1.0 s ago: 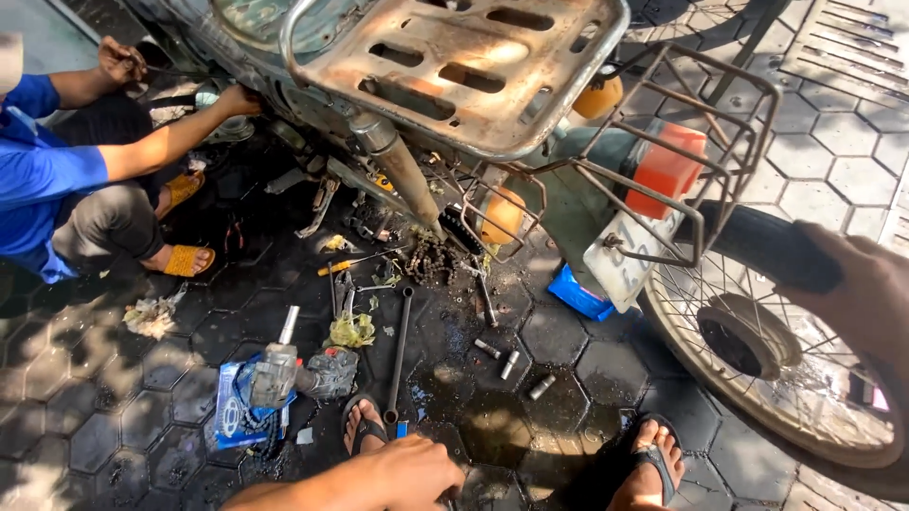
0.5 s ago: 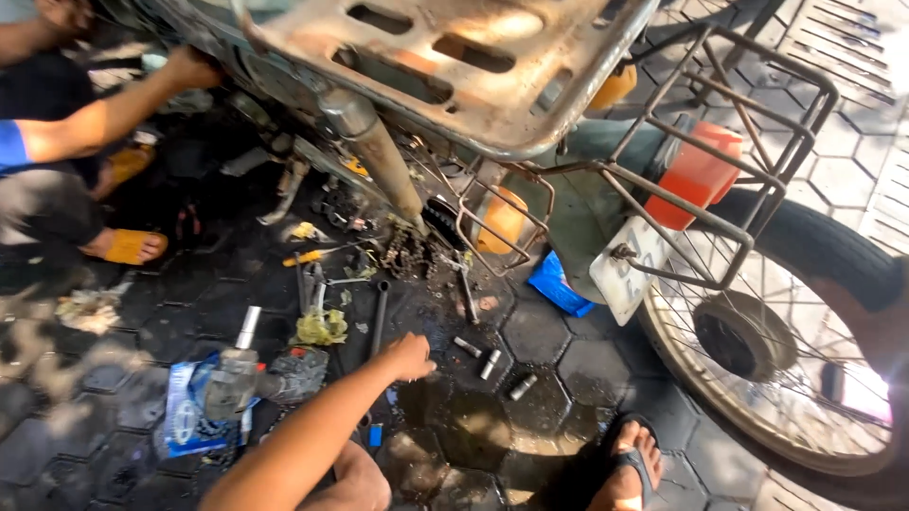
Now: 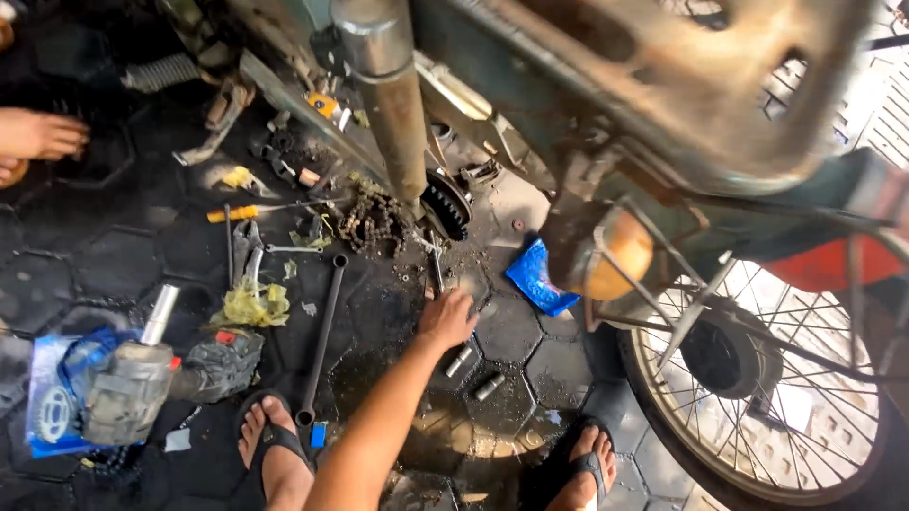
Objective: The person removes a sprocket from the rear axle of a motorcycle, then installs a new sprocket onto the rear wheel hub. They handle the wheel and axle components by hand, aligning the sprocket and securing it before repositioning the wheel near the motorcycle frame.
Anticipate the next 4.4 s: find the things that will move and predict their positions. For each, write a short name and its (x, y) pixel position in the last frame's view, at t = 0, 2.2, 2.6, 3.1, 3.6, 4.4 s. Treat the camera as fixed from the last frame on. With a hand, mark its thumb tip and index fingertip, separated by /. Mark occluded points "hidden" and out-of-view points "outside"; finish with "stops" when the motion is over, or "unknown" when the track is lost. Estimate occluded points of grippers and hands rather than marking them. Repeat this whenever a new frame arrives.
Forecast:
spoked motorcycle wheel with black tire: (753, 362) hidden (768, 334) (866, 398) outside (831, 373)
black rubber damper pieces: hidden (306, 225) (359, 284) (528, 358) (662, 381) (716, 354)
left hand: (472, 316)/(464, 309) (326, 229)/(293, 216) (381, 285)/(341, 272) (549, 394)/(526, 337) (676, 422)/(670, 358) (746, 362)/(715, 318)

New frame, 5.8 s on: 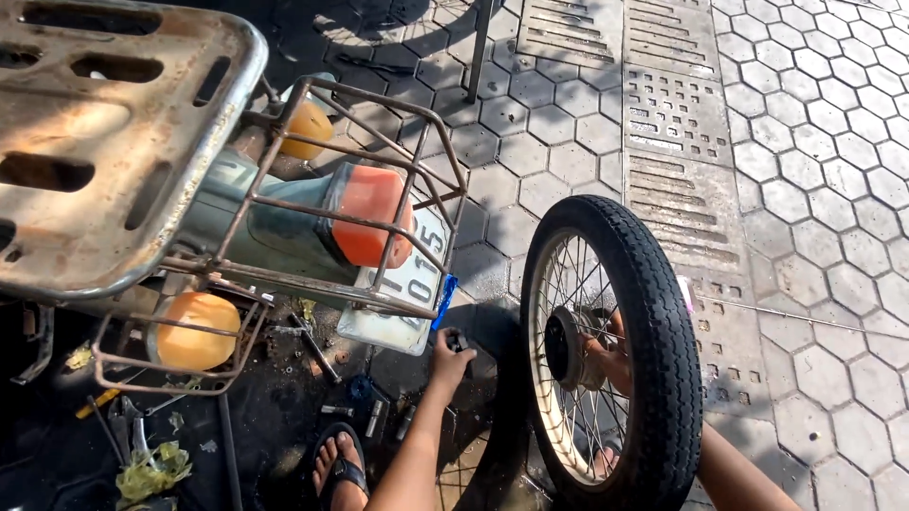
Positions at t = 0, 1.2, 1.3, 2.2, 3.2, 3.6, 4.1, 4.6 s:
spoked motorcycle wheel with black tire: (608, 352) (638, 351) (640, 353) (649, 354) (647, 353) (650, 355) (651, 357) (665, 359)
black rubber damper pieces: (454, 342) hidden hidden (557, 370) (563, 368) (566, 367) (570, 371) (595, 372)
left hand: (475, 351)/(459, 331) (475, 354)/(464, 347) (499, 351)/(495, 343) (565, 368)/(562, 359) (590, 372)/(571, 353) (585, 373)/(574, 358) (587, 373)/(582, 362) (605, 374)/(595, 367)
right hand: (586, 338)/(592, 316) (618, 342)/(626, 318) (625, 344)/(630, 319) (634, 339)/(640, 314) (636, 341)/(639, 316) (637, 343)/(639, 319) (637, 344)/(640, 319) (656, 346)/(661, 334)

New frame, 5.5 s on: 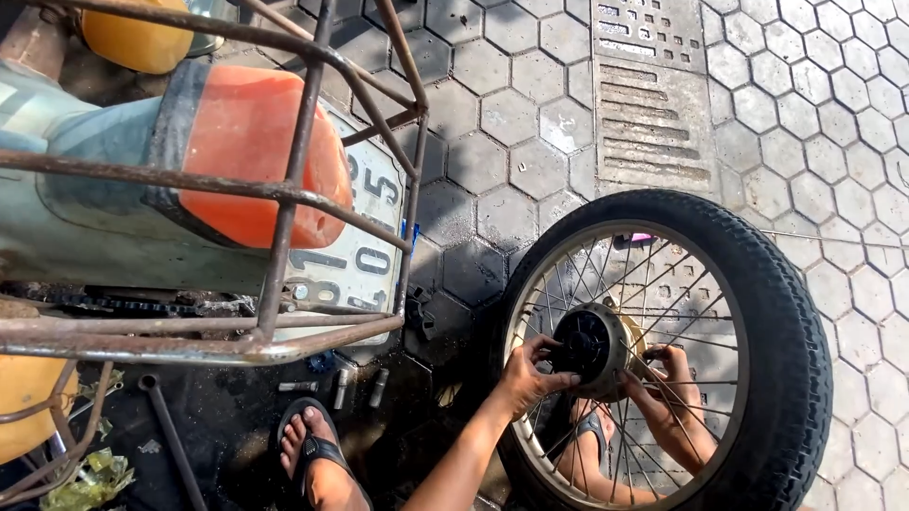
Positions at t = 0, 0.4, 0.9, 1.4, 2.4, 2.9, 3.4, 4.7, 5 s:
spoked motorcycle wheel with black tire: (646, 355) (645, 353) (641, 353) (636, 355) (617, 339) (620, 334) (623, 342) (630, 337) (633, 332)
black rubber damper: hidden hidden hidden hidden (488, 324) (471, 312) (454, 299) (545, 313) (558, 319)
left hand: (576, 387)/(565, 350) (582, 379)/(566, 345) (569, 372)/(560, 346) (549, 359)/(550, 346) (502, 329)/(493, 322) (414, 314)/(393, 300) (460, 306)/(458, 289) (559, 310)/(552, 302) (575, 319)/(558, 303)
right hand: (625, 379)/(647, 358) (627, 372)/(648, 350) (621, 369)/(641, 347) (612, 371)/(631, 344) (603, 352)/(618, 336) (596, 352)/(617, 331) (604, 357)/(624, 337) (601, 351)/(622, 331) (605, 351)/(624, 329)

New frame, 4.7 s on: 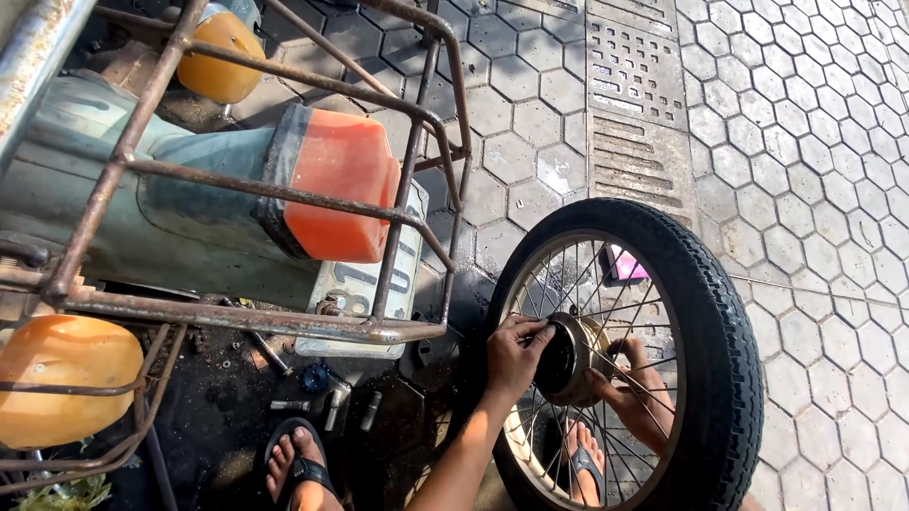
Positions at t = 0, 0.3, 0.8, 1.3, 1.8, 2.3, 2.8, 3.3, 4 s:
black rubber damper: hidden hidden hidden hidden (460, 333) (446, 331) (520, 331) (515, 343) (525, 344)
left hand: (550, 332)/(543, 325) (566, 342)/(549, 327) (551, 346)/(556, 313) (566, 366)/(559, 328) (477, 334)/(463, 327) (451, 338)/(450, 325) (502, 339)/(514, 322) (516, 342)/(519, 324) (535, 345)/(536, 328)
right hand: (590, 373)/(610, 354) (594, 374)/(613, 353) (602, 402)/(619, 370) (592, 399)/(606, 364) (588, 388)/(603, 360) (590, 378)/(605, 355) (600, 363)/(613, 346) (602, 375)/(618, 357) (594, 374)/(610, 356)

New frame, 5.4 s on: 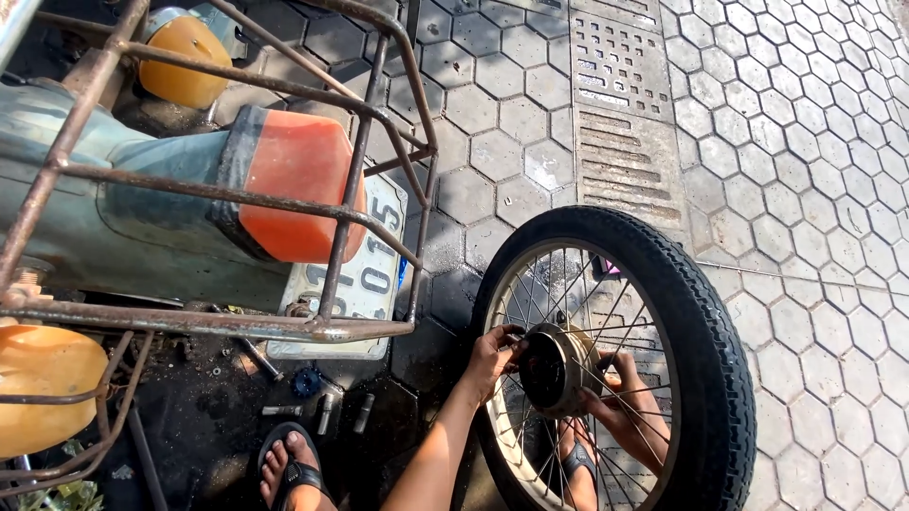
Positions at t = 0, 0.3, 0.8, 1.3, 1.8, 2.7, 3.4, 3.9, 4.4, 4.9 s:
spoked motorcycle wheel with black tire: (602, 366) (599, 365) (597, 359) (599, 353) (601, 353) (605, 352) (602, 355) (602, 357) (594, 358) (565, 353)
black rubber damper: hidden hidden hidden (491, 342) (526, 342) (538, 358) hidden hidden hidden hidden
left hand: (520, 342)/(521, 332) (524, 342)/(522, 333) (405, 347)/(417, 319) (485, 332)/(489, 318) (530, 367)/(531, 346) (545, 375)/(555, 351) (554, 384)/(531, 309) (546, 381)/(531, 314) (540, 349)/(523, 312) (555, 362)/(537, 286)
right hand: (581, 392)/(595, 361) (575, 393)/(590, 362) (573, 380)/(592, 357) (577, 365)/(594, 347) (578, 359)/(594, 339) (583, 354)/(594, 337) (579, 361)/(593, 343) (576, 369)/(593, 350) (570, 371)/(588, 349) (566, 344)/(546, 339)

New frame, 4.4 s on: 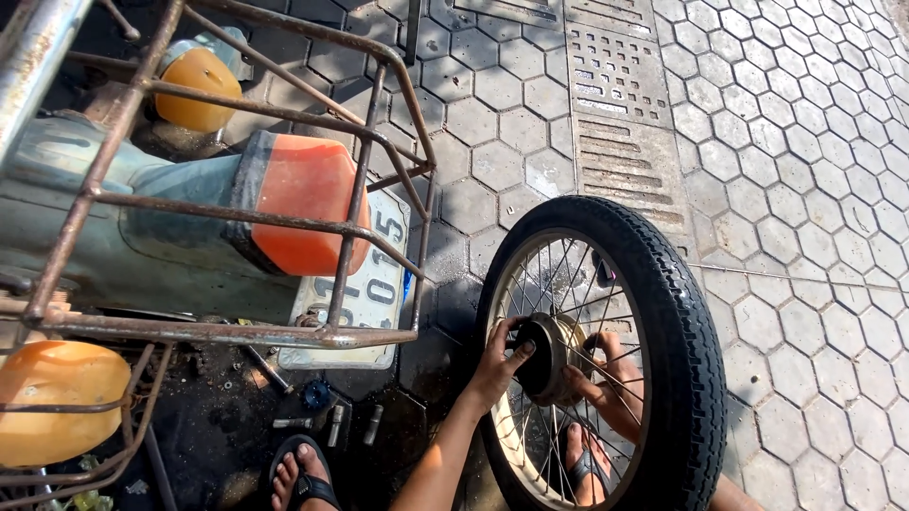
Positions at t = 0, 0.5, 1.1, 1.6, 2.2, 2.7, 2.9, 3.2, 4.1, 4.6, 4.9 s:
spoked motorcycle wheel with black tire: (591, 358) (561, 353) (551, 335) (531, 305) (478, 284) (417, 270) (383, 274) (386, 275) (353, 266) (343, 274) (319, 275)
left hand: (538, 350)/(522, 317) (549, 360)/(530, 288) (523, 351)/(508, 278) (478, 312)/(440, 262) (413, 313)/(386, 277) (352, 310)/(331, 285) (311, 313)/(270, 287) (307, 317)/(270, 305) (295, 330)/(291, 314) (285, 331)/(275, 326) (167, 393)/(161, 385)
right hand: (568, 371)/(586, 350) (562, 344)/(544, 342) (739, 335)/(717, 314) (646, 326)/(652, 293) (576, 216)/(577, 199) (437, 156)/(446, 163) (395, 155)/(407, 167) (484, 215)/(471, 212) (415, 190)/(399, 182) (378, 223)/(381, 200) (407, 166)/(406, 188)

